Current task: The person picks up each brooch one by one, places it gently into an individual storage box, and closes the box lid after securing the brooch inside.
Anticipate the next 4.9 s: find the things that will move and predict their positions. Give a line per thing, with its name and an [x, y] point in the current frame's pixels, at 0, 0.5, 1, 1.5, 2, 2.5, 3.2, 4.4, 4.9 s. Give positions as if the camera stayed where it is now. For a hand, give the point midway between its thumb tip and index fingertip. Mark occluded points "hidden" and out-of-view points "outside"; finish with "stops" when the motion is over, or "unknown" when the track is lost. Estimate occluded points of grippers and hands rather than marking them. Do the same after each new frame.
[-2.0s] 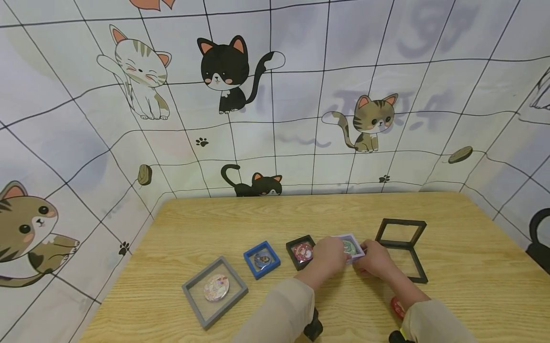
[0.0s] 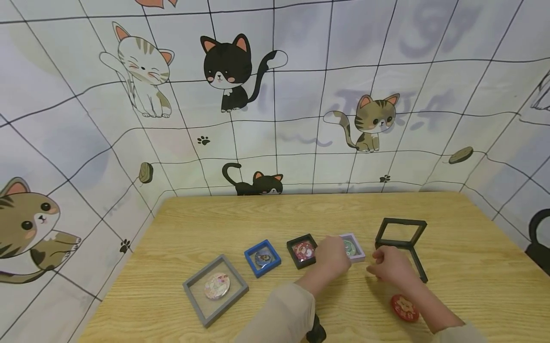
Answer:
round red and yellow brooch: [405, 308] [405, 308] [403, 306] [400, 304] [395, 297] [390, 289] [389, 281] [396, 264] [398, 261]
left hand: [347, 262] [382, 284] [395, 303] [395, 306] [390, 296] [387, 283] [387, 276] [394, 260] [395, 255]
right hand: [376, 265] [408, 289] unknown

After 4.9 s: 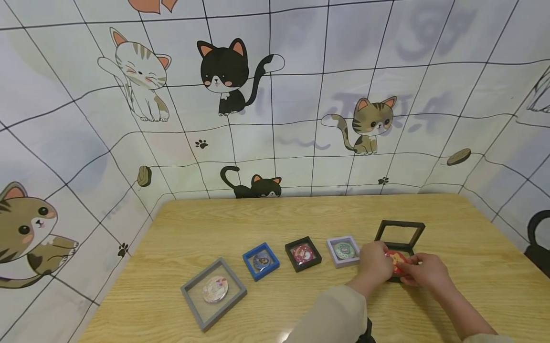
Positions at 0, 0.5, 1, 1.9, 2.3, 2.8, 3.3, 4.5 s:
left hand: [393, 257] [396, 259] [395, 263] [395, 267] [395, 264] [385, 229] [395, 232] [399, 253]
right hand: [406, 267] [409, 267] [409, 268] [410, 269] [411, 269] [418, 271] [416, 275] [416, 275]

